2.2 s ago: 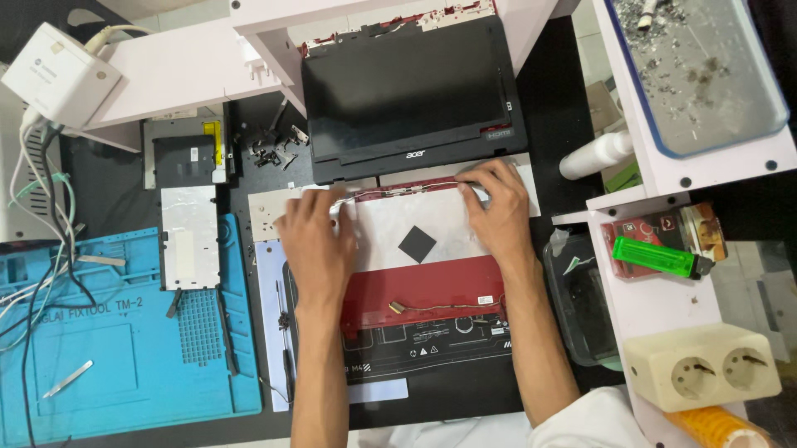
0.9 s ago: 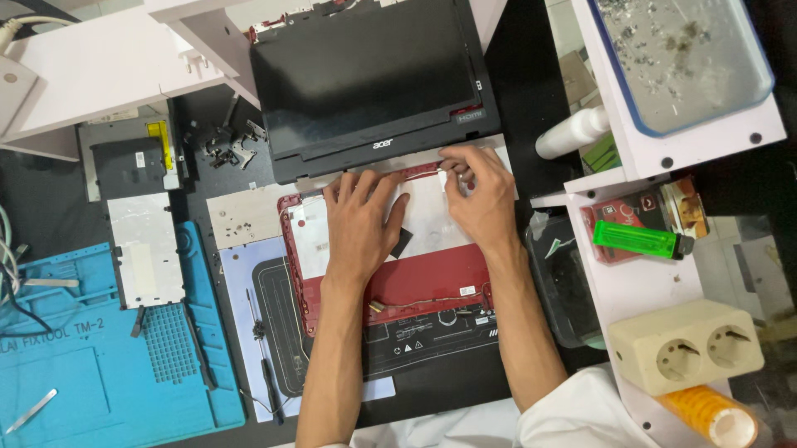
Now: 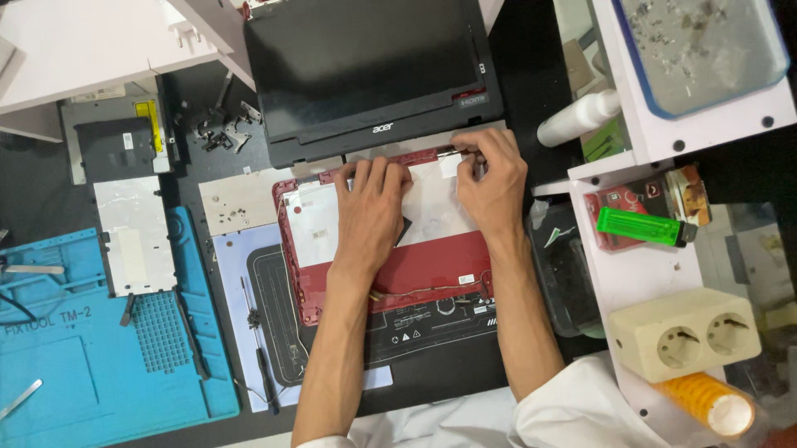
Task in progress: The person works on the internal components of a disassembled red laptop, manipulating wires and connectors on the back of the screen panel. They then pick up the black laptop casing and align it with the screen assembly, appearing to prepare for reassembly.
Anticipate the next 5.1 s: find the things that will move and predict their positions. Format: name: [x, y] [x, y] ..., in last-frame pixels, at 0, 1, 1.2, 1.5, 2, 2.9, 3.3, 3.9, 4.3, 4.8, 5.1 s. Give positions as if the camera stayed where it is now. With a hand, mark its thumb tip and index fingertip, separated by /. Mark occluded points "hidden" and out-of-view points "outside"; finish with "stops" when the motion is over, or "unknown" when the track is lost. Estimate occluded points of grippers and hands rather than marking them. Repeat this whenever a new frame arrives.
thin white antenna wire: [423, 162] [424, 157] [426, 155] [430, 155] [430, 158] [435, 154] [435, 150] [431, 153] [416, 156] stops
left hand: [403, 188]/[404, 182] [395, 187]/[407, 157] [396, 185]/[408, 158] [406, 186]/[418, 158] [402, 193]/[420, 164] [429, 190]/[434, 160] [425, 185]/[430, 152] [425, 186]/[424, 153] [399, 183]/[404, 163] stops
right hand: [472, 157]/[459, 142] [470, 154]/[453, 146] [470, 157]/[452, 147] [468, 158]/[443, 145] [464, 160]/[443, 151] [462, 161]/[443, 153] [465, 160]/[443, 149] [461, 167]/[434, 155] stops

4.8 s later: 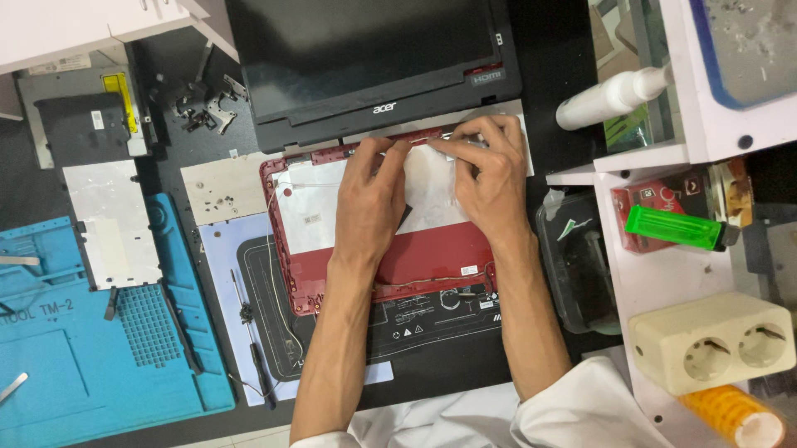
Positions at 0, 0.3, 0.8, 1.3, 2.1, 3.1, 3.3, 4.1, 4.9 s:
thin white antenna wire: [418, 141] [418, 141] [419, 140] [417, 144] [408, 145] [404, 150] [401, 148] [387, 151] [377, 158]
left hand: [400, 170]/[407, 145] [398, 173]/[409, 144] [393, 180]/[410, 147] [393, 177]/[409, 145] [384, 168]/[395, 141] [382, 185]/[402, 156] [381, 184]/[399, 154] [372, 168]/[369, 160] [369, 165]/[359, 160]
right hand: [459, 153]/[432, 141] [461, 156]/[432, 140] [466, 157]/[434, 140] [460, 160]/[430, 142] [456, 164]/[423, 143] [452, 172]/[409, 144] [450, 172]/[410, 146] [445, 177]/[402, 156] [425, 186]/[391, 159]

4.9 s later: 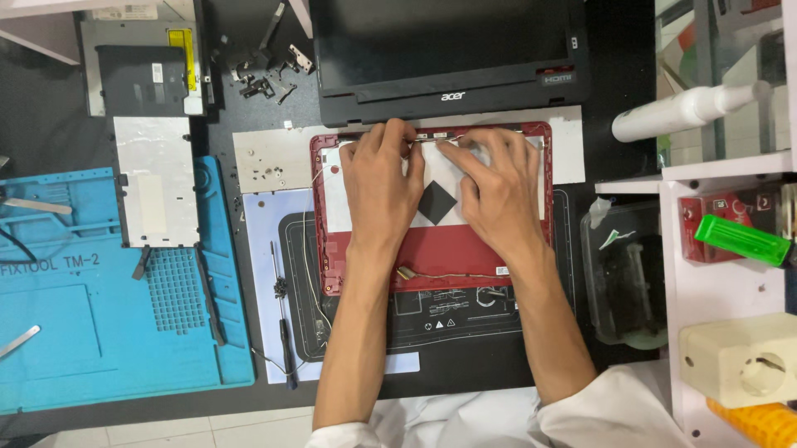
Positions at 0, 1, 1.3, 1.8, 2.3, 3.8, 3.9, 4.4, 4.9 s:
thin white antenna wire: [427, 141] [421, 142] [418, 144] [416, 141] [405, 142] [404, 143] [405, 141] [397, 142] [395, 141]
left hand: [419, 147]/[410, 141] [411, 145]/[402, 145] [412, 151]/[403, 147] [411, 143]/[400, 148] [378, 149]/[372, 154] [379, 147]/[372, 152] stops
right hand: [470, 176]/[441, 144] [472, 186]/[430, 151] [471, 193]/[428, 150] [467, 194]/[423, 148] [462, 201]/[422, 150] [462, 204]/[414, 150] [457, 204]/[417, 153] [432, 195]/[411, 153] [425, 184]/[404, 149]

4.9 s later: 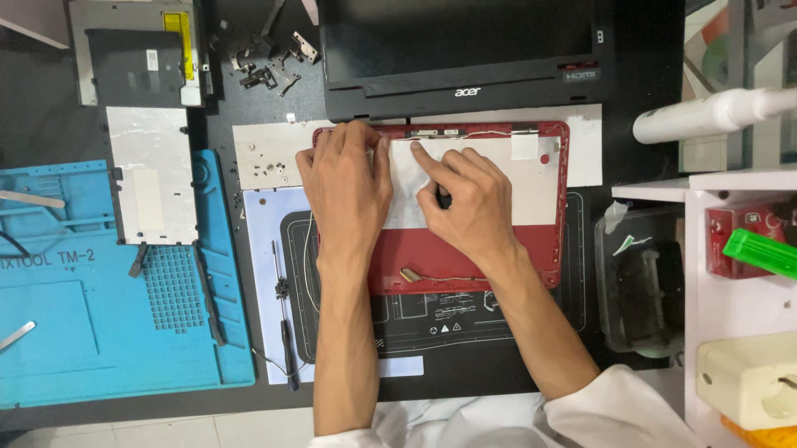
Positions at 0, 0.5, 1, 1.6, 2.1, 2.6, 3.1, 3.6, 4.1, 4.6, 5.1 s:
thin white antenna wire: [405, 138] [411, 139] [415, 138] [415, 140] [421, 151] [433, 139] [437, 135] [433, 140] [431, 138] [434, 136] [438, 136]
left hand: [383, 139]/[375, 146] [386, 145]/[376, 150] [385, 146]/[376, 150] [387, 145]/[376, 147] [391, 157]/[381, 157] [415, 147]/[406, 149] [416, 142]/[416, 131] [409, 153]/[412, 145] [415, 135]/[409, 135] [429, 145]/[419, 146] [430, 137]/[424, 137]
right hand: [434, 184]/[414, 147] [453, 177]/[441, 143] [441, 184]/[434, 140] [466, 173]/[454, 147] [482, 163]/[473, 141] [478, 164]/[465, 138] [471, 165]/[462, 136] [469, 169]/[458, 139] [463, 171]/[449, 141] stops

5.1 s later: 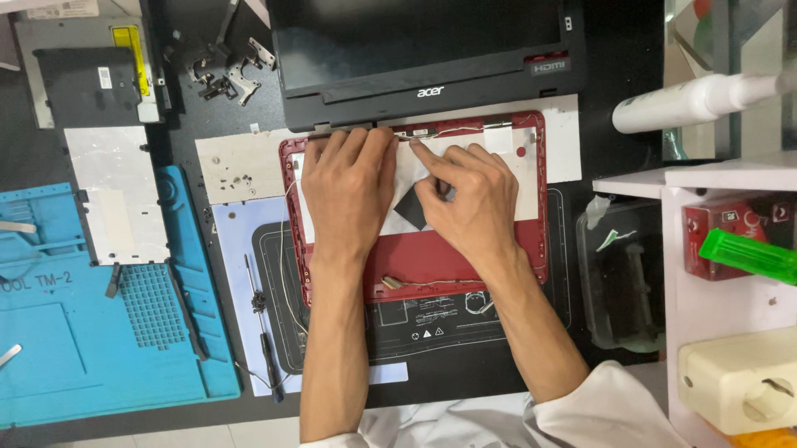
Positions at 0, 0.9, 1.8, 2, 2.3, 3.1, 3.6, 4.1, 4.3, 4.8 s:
thin white antenna wire: [403, 139] [406, 141] [393, 140] [393, 139] [395, 139] [394, 141] [393, 138] [395, 137] [394, 134] [381, 141]
left hand: [395, 141]/[388, 142] [388, 168]/[398, 146] [382, 144]/[376, 139] [383, 143]/[377, 138] [390, 147]/[383, 142] [393, 150]/[381, 153] [394, 149]/[379, 156] [392, 141]/[383, 141] [391, 142]/[386, 139] [375, 151]/[371, 152]
right hand: [432, 178]/[413, 144] [432, 176]/[412, 144] [424, 183]/[401, 145] [423, 183]/[399, 148] [422, 184]/[399, 149] [426, 179]/[400, 151] [426, 180]/[400, 145] [425, 182]/[401, 146] [425, 181]/[400, 144] [424, 183]/[395, 148]

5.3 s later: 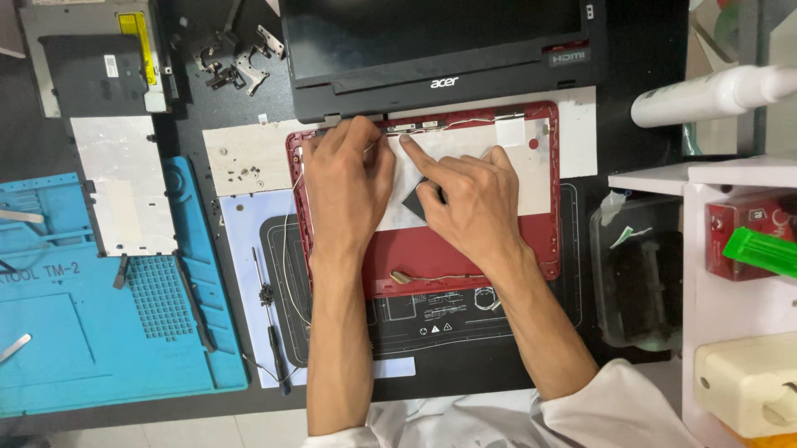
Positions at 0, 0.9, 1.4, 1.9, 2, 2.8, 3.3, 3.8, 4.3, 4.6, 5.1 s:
thin white antenna wire: [389, 134] [393, 131] [392, 132] [390, 134] [389, 132] [394, 130] [390, 133] [386, 131] [403, 131] [415, 132] [422, 128]
left hand: [384, 145]/[375, 145] [384, 152]/[385, 141] [375, 151]/[381, 142] [369, 149]/[380, 139] [370, 151]/[383, 141] [365, 158]/[379, 140] [363, 156]/[373, 140] [354, 140]/[360, 131] [370, 145]/[376, 125] [398, 147]/[390, 145] [404, 145]/[399, 144]
right hand: [431, 177]/[403, 140] [420, 184]/[398, 137] [420, 185]/[398, 138] [412, 188]/[391, 141] [412, 186]/[393, 141] [418, 181]/[404, 134] [418, 180]/[401, 141] [421, 180]/[404, 138] [455, 146]/[451, 130] [452, 147]/[447, 129] [450, 146]/[444, 124]

